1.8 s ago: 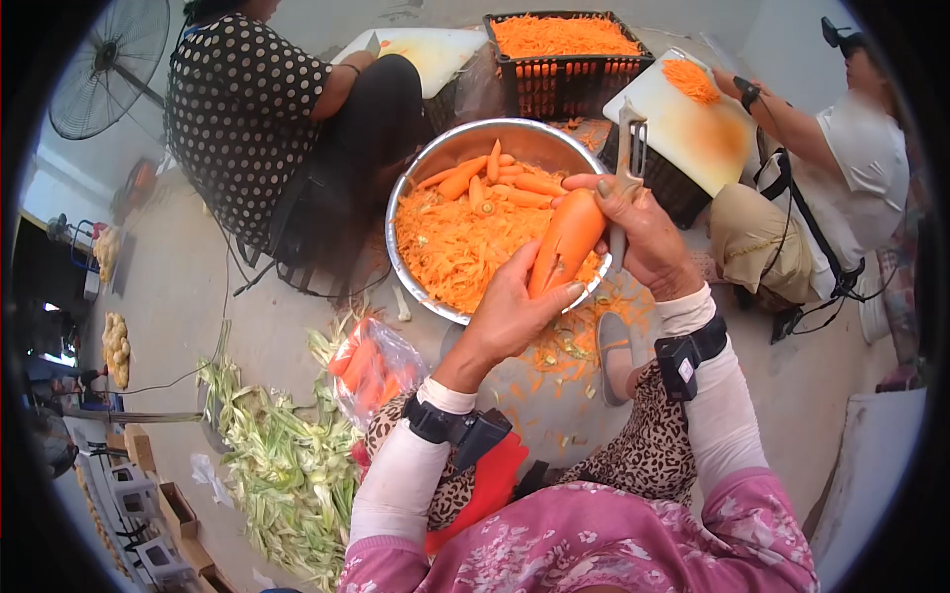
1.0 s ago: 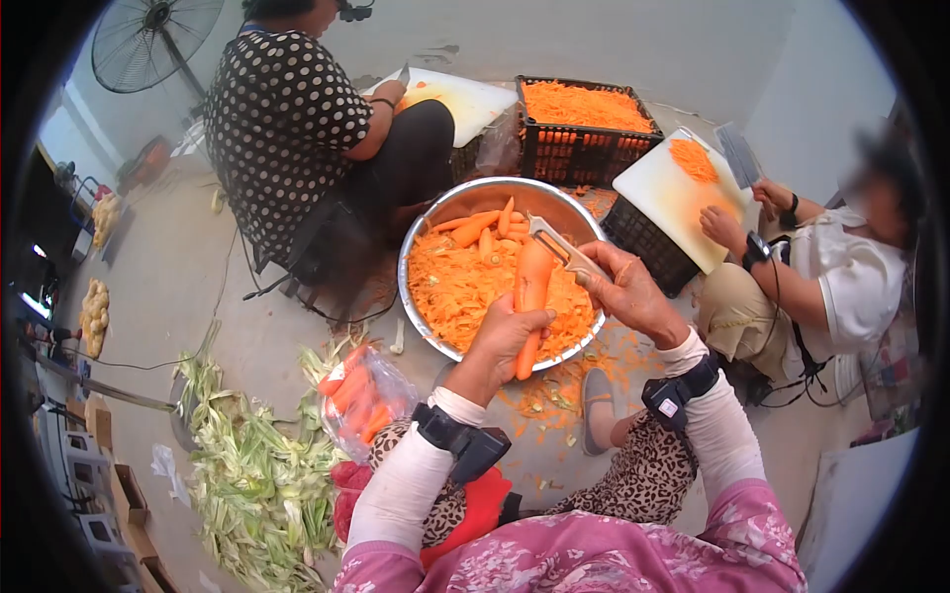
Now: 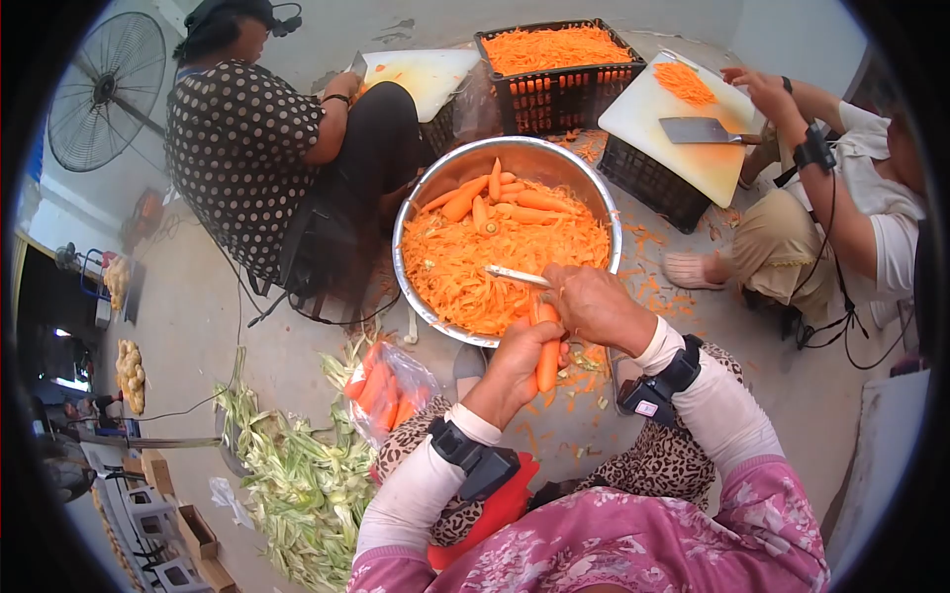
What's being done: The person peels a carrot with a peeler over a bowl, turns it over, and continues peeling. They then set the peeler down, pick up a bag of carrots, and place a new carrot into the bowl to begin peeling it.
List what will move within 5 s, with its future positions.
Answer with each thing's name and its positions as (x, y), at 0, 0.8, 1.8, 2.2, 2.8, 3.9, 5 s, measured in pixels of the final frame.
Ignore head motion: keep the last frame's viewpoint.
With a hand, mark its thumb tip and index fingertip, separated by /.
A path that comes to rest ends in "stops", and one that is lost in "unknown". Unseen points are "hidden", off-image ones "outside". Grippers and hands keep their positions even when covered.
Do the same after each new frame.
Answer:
large orange carrot: (546, 338) (490, 285) (477, 291) (490, 288) (490, 285) (481, 288) (498, 279)
vegetable peeler: (522, 276) (502, 296) (503, 247) (516, 213) (501, 256) (519, 218) (569, 213)
left hand: (561, 327)/(560, 320) (457, 278)/(502, 293) (446, 270)/(490, 272) (464, 269)/(505, 286) (460, 270)/(500, 275) (444, 268)/(493, 273) (487, 276)/(502, 270)
right hand: (558, 295)/(562, 290) (532, 313)/(536, 301) (527, 263)/(536, 257) (543, 232)/(551, 227) (528, 274)/(536, 267) (539, 239)/(548, 238) (578, 226)/(589, 225)

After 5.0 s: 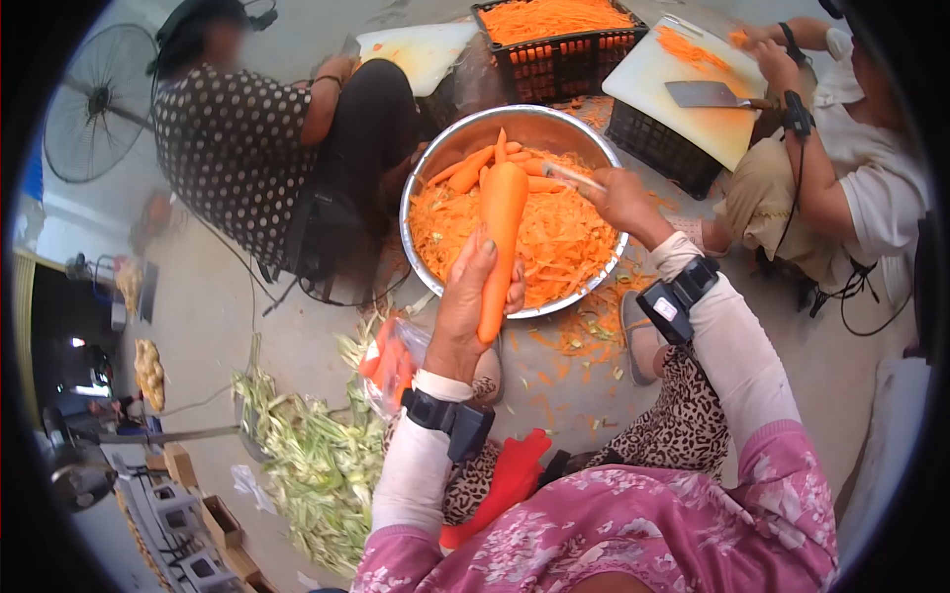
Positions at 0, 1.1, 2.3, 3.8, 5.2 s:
large orange carrot: (500, 243) (496, 246) (488, 248) (479, 250) (474, 254)
vegetable peeler: (573, 176) (559, 155) (541, 155) (529, 171) (501, 191)
left hand: (488, 240)/(505, 234) (460, 237)/(506, 249) (455, 232)/(503, 240) (442, 233)/(492, 236) (444, 233)/(488, 238)
right hand: (583, 189)/(595, 188) (575, 174)/(584, 173) (561, 179)/(570, 181) (544, 193)/(550, 189) (524, 216)/(532, 207)

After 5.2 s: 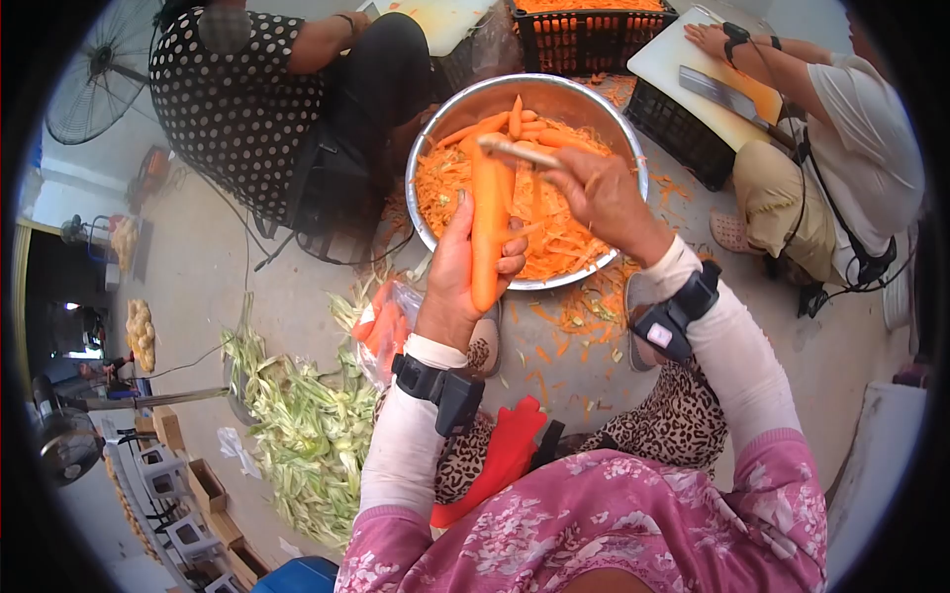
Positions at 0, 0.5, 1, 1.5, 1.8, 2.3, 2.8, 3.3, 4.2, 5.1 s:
large orange carrot: (488, 218) (494, 206) (480, 216) (494, 209) (493, 215) (488, 210) (521, 214) (502, 210) (493, 211) (492, 210)
vegetable peeler: (524, 153) (555, 135) (497, 201) (549, 130) (513, 170) (535, 160) (574, 148) (524, 185) (521, 187) (551, 148)
left hand: (458, 192)/(506, 201) (468, 186)/(497, 186) (444, 183)/(496, 186) (465, 188)/(502, 191) (464, 192)/(504, 195) (447, 184)/(500, 187) (488, 185)/(537, 207) (468, 184)/(513, 188) (459, 179)/(496, 185) (461, 183)/(501, 187)
right hand: (547, 182)/(555, 173) (574, 159)/(580, 154) (532, 216)/(534, 205) (568, 153)/(574, 149) (543, 193)/(553, 187) (561, 182)/(568, 181) (581, 158)/(589, 150) (558, 202)/(562, 194) (553, 206)/(554, 199) (576, 169)/(581, 168)

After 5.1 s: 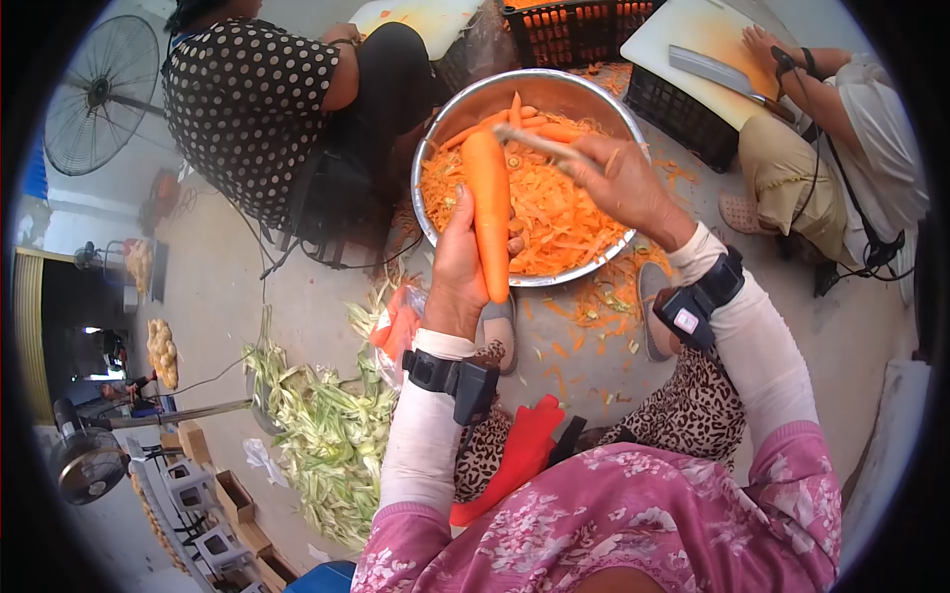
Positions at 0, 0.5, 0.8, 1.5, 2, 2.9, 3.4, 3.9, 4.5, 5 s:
large orange carrot: (490, 211) (518, 214) (493, 214) (500, 213) (498, 218) (489, 221) (501, 211) (485, 221) stops
vegetable peeler: (542, 144) (564, 135) (546, 148) (567, 123) (532, 142) (512, 205) (568, 126) (504, 205) (554, 122) (507, 190)
left hand: (456, 187)/(497, 187) (487, 188)/(528, 192) (461, 188)/(504, 186) (470, 186)/(513, 186) (463, 186)/(504, 191) (453, 183)/(492, 184) (468, 182)/(513, 184) (452, 190)/(493, 188) stops
right hand: (568, 163)/(575, 162) (589, 150)/(593, 143) (565, 172)/(570, 164) (586, 143)/(588, 140) (561, 168)/(566, 162) (546, 221)/(552, 211) (586, 144)/(592, 136) (538, 223)/(544, 211) (567, 151)/(564, 150) (540, 207)/(541, 198)

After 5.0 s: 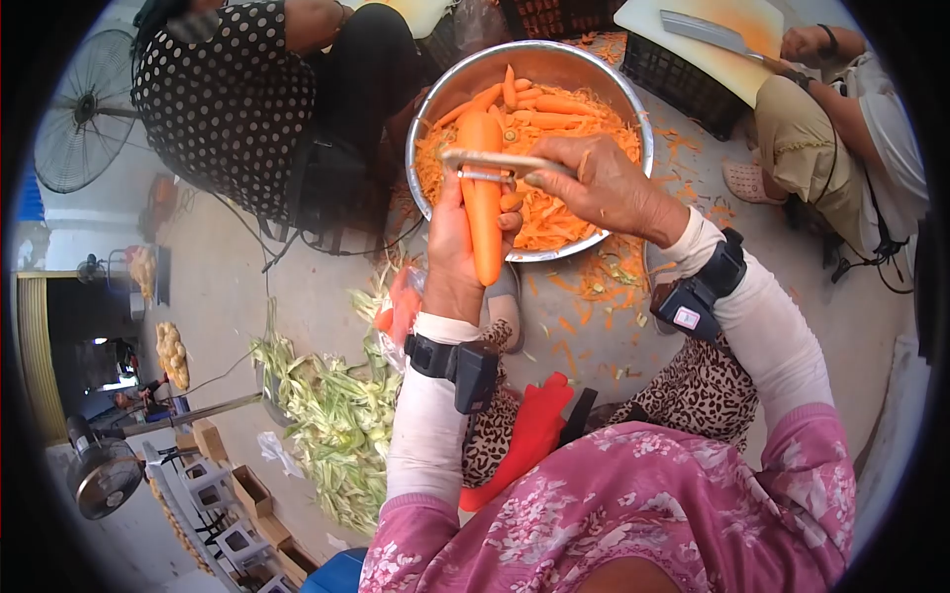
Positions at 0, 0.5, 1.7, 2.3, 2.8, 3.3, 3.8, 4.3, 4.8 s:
large orange carrot: (482, 194) (501, 189) (490, 191) (505, 192) (507, 183) (488, 189) (482, 184) (479, 174) (476, 182)
vegetable peeler: (499, 162) (555, 109) (502, 183) (529, 127) (564, 83) (517, 149) (533, 109) (525, 102) (526, 80)
left hand: (442, 161)/(491, 158) (458, 160)/(515, 165) (449, 161)/(504, 165) (470, 156)/(509, 159) (463, 155)/(518, 150) (440, 159)/(502, 152) (439, 164)/(488, 149) (433, 161)/(479, 142) (419, 158)/(491, 144)
right hand: (535, 178)/(536, 169) (566, 122)/(577, 118) (540, 197)/(543, 184) (561, 149)/(567, 141) (588, 106)/(590, 102) (556, 167)/(557, 158) (544, 149)/(546, 141) (530, 146)/(532, 139) (552, 105)/(548, 104)

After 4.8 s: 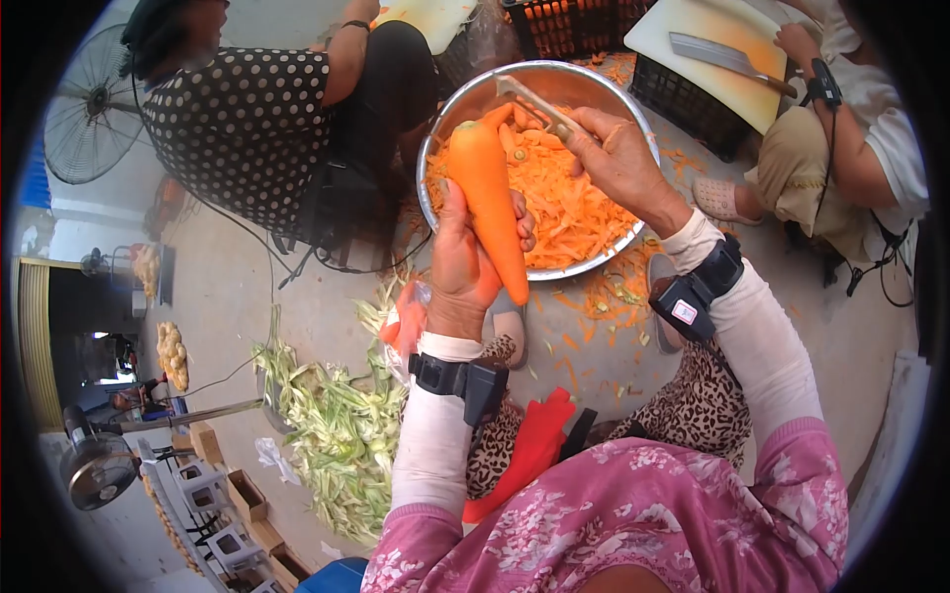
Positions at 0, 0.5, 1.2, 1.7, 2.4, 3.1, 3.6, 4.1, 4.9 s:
large orange carrot: (490, 205) (493, 211) (520, 219) (526, 220) (531, 218) (511, 203) (507, 210) stops
vegetable peeler: (540, 107) (501, 212) (555, 120) (577, 112) (584, 113) (579, 121) (580, 135) (581, 152) (557, 150)
left hand: (437, 179)/(505, 169) (440, 184)/(506, 183) (487, 180)/(531, 200) (490, 186)/(532, 207) (526, 197)/(545, 205) (536, 212)/(507, 191) (533, 209)/(491, 191) (528, 212)/(496, 188) (540, 219)/(512, 201)
right hand: (564, 132)/(561, 131) (544, 227)/(547, 212) (584, 148)/(583, 141) (597, 134)/(593, 131) (603, 135)/(607, 128) (604, 146)/(605, 150) (601, 155)/(604, 149) (609, 165)/(612, 157) (588, 182)/(598, 179)

